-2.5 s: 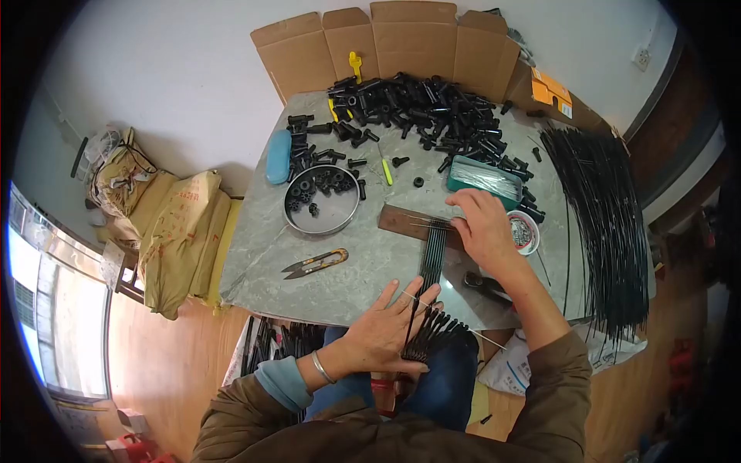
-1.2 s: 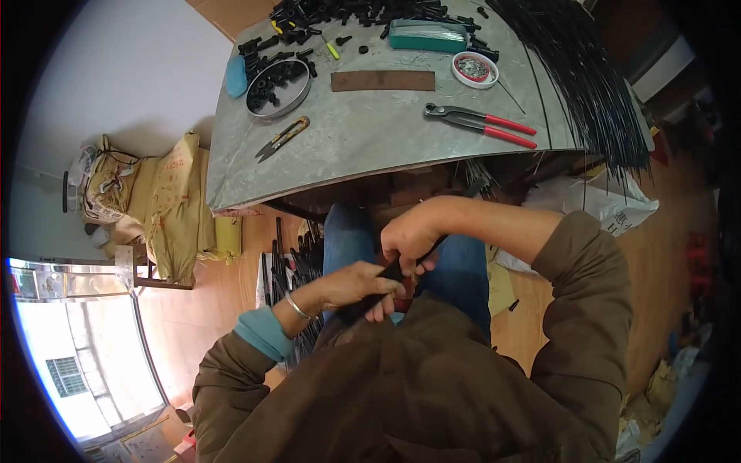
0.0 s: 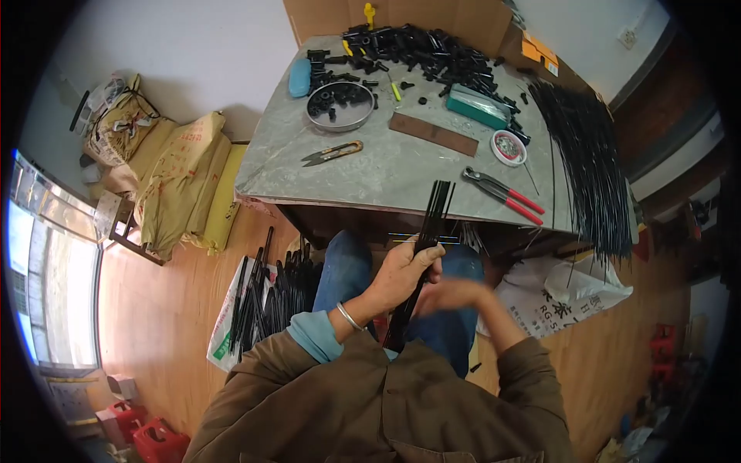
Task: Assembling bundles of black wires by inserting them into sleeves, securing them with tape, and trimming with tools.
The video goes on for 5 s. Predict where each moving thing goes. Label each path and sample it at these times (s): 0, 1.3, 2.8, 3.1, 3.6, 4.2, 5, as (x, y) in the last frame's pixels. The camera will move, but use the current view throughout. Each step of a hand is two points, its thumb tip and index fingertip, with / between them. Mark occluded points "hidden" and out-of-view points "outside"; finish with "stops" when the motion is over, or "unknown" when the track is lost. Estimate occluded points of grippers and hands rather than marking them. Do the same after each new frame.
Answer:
bundle of black metal ribs: (419, 266) (422, 297) (439, 272) (428, 275) (426, 282) (399, 310) (409, 297)
black plastic sleeve cap: hidden hidden hidden (418, 73) (432, 80) (384, 225) (387, 215)
left hand: (436, 249)/(441, 253) (440, 252)/(448, 250) (418, 45)/(414, 40) (419, 80)/(417, 72) (435, 93)/(431, 93) (404, 224)/(404, 227) (408, 219)/(409, 216)
right hand: (425, 316)/(415, 311) (472, 251)/(467, 248) (435, 254)/(422, 251) (428, 256)/(415, 253) (435, 248)/(425, 237) (407, 269)/(399, 262) (417, 261)/(409, 267)

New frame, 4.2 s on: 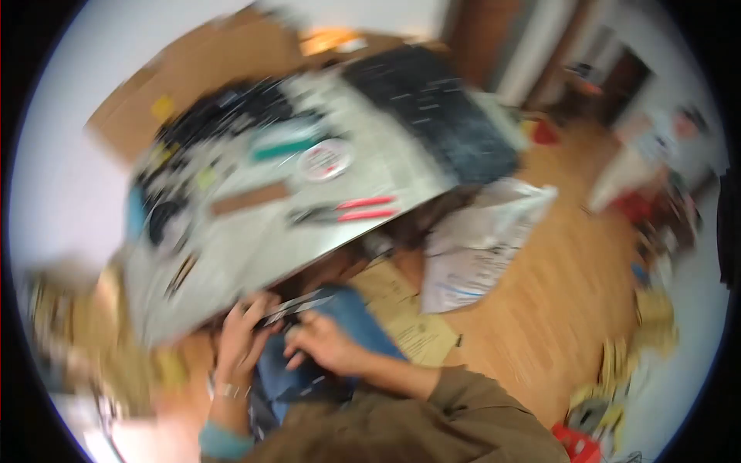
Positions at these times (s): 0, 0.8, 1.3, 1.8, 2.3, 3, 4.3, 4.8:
bundle of black metal ribs: (310, 368) (309, 354) (307, 353) (310, 354) (308, 353) (305, 352) (321, 350) (307, 353)
black plastic sleeve cap: (249, 308) (247, 297) (244, 295) (246, 294) (246, 295) (241, 294) (272, 315) (252, 318)
left hand: (262, 298)/(269, 296) (262, 291)/(265, 285) (259, 290)/(263, 283) (264, 290)/(264, 284) (266, 290)/(266, 286) (259, 290)/(266, 285) (285, 315)/(283, 303) (264, 307)/(270, 303)
right hand: (293, 332)/(286, 327) (293, 322)/(294, 328) (292, 322)/(292, 328) (294, 323)/(292, 326) (292, 324)/(291, 326) (289, 321)/(291, 323) (299, 325)/(305, 339) (280, 321)/(277, 303)

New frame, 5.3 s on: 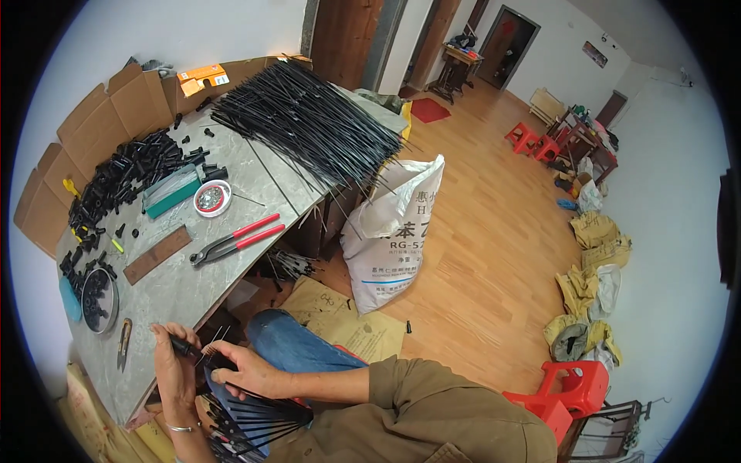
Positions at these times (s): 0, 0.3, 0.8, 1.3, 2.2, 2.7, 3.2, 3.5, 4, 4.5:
bundle of black metal ribs: (252, 399) (263, 389) (256, 391) (253, 389) (254, 391) (253, 390) (257, 387) (264, 387) (263, 389) (251, 380)
black plastic sleeve cap: (181, 345) (199, 336) (190, 329) (189, 333) (185, 339) (188, 339) (199, 335) (211, 331) (208, 326) (203, 308)
left hand: (149, 323)/(179, 339) (177, 319)/(202, 334) (185, 323)/(202, 324) (200, 334)/(195, 314) (186, 346)/(186, 317) (179, 343)/(187, 324) (220, 361)/(211, 344) (228, 363)/(223, 345) (225, 363)/(206, 336) (213, 345)/(200, 331)
right hand: (214, 375)/(203, 355) (227, 376)/(214, 352) (222, 368)/(222, 359) (222, 370)/(223, 365) (222, 368)/(223, 363) (219, 363)/(221, 361) (235, 368)/(232, 364) (243, 363)/(240, 365) (232, 351)/(223, 347) (230, 326)/(222, 308)

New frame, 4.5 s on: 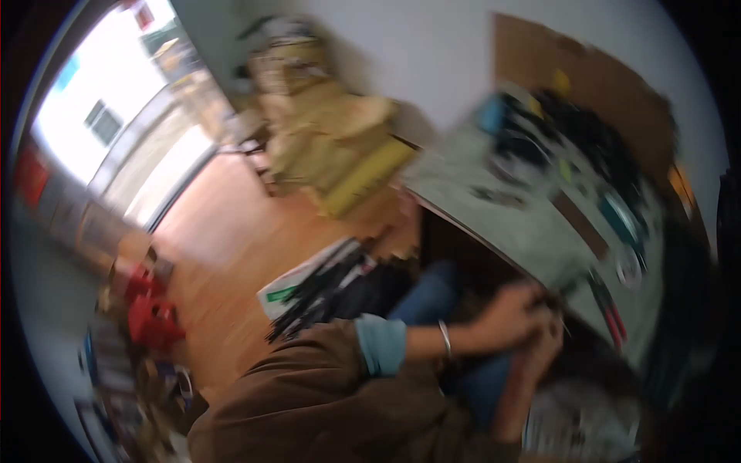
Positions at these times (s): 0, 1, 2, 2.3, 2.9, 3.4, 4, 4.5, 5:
black plastic sleeve cap: (564, 292) (548, 286) (549, 285) (550, 284) (549, 294) stops
left hand: (550, 316)/(553, 298) (536, 309)/(539, 294) (539, 305)/(543, 289) (538, 304)/(542, 292) (535, 312)/(539, 298) (540, 317)/(542, 303) (540, 308)/(544, 297) (537, 308)/(541, 304) (536, 306)/(544, 307)
right hand: (543, 315)/(549, 300) (525, 310)/(519, 319) (524, 313)/(516, 325) (525, 315)/(523, 327) (526, 321)/(521, 326) (524, 321)/(524, 326) (517, 317)/(520, 330) (522, 320)/(520, 331) (521, 322)/(517, 329)

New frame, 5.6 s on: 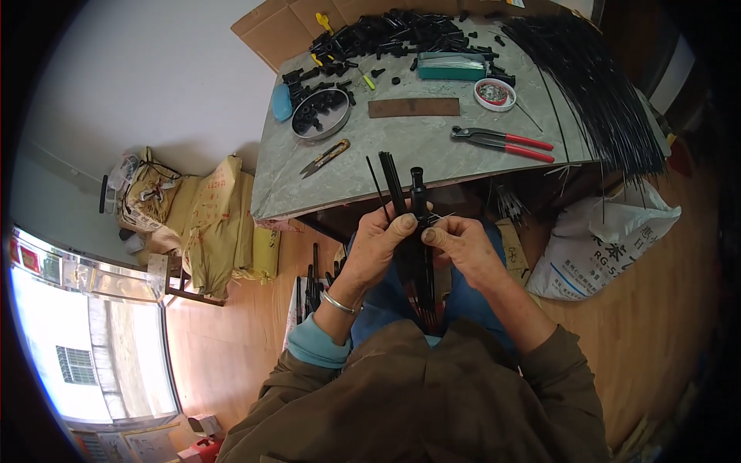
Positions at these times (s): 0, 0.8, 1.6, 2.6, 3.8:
bundle of black metal ribs: (415, 266) (421, 263) (409, 258) stops
black plastic sleeve cap: (418, 192) (425, 190) (404, 185) (397, 183) (407, 180)
red-handled pincers: (501, 141) (501, 141) (501, 141) (518, 132) (464, 241)
left hand: (413, 216)/(425, 205) (413, 211)/(444, 214) (398, 205)/(418, 206) (392, 201)/(413, 213) (403, 202)/(420, 208)
right hand: (425, 231)/(431, 237) (426, 234)/(422, 212) (435, 220)/(433, 223) (512, 145)/(524, 143) (483, 262)/(487, 254)

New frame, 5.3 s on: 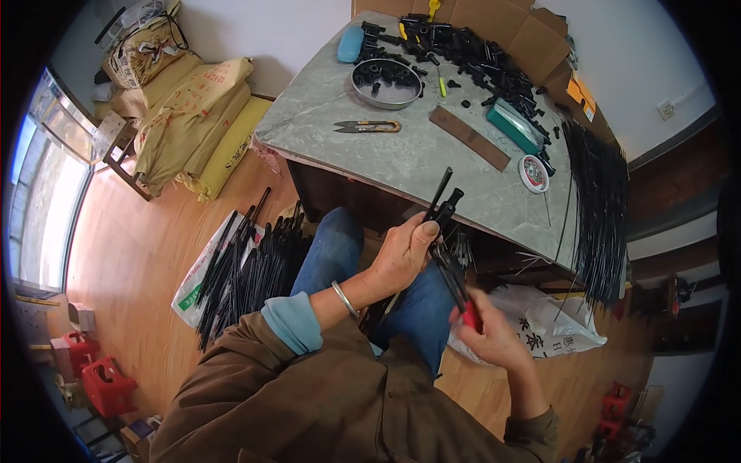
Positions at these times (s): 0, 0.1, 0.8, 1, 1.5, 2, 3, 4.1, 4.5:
red-handled pincers: (459, 289) (463, 289) (452, 300) (469, 304) (475, 288) (497, 271) (492, 281) (462, 297) (472, 294)
left hand: (433, 224)/(435, 240) (438, 224)/(439, 240) (431, 222)/(437, 246) (435, 224)/(440, 248) (433, 217)/(440, 244) (448, 222)/(436, 255) (454, 230)/(440, 249) stops
right hand: (451, 336)/(449, 327) (452, 331)/(448, 321) (447, 322)/(439, 336) (462, 325)/(457, 333) (479, 313)/(492, 297) (517, 288)/(526, 273) (500, 300)/(510, 284) (464, 321)/(462, 306) (471, 315)/(476, 305)

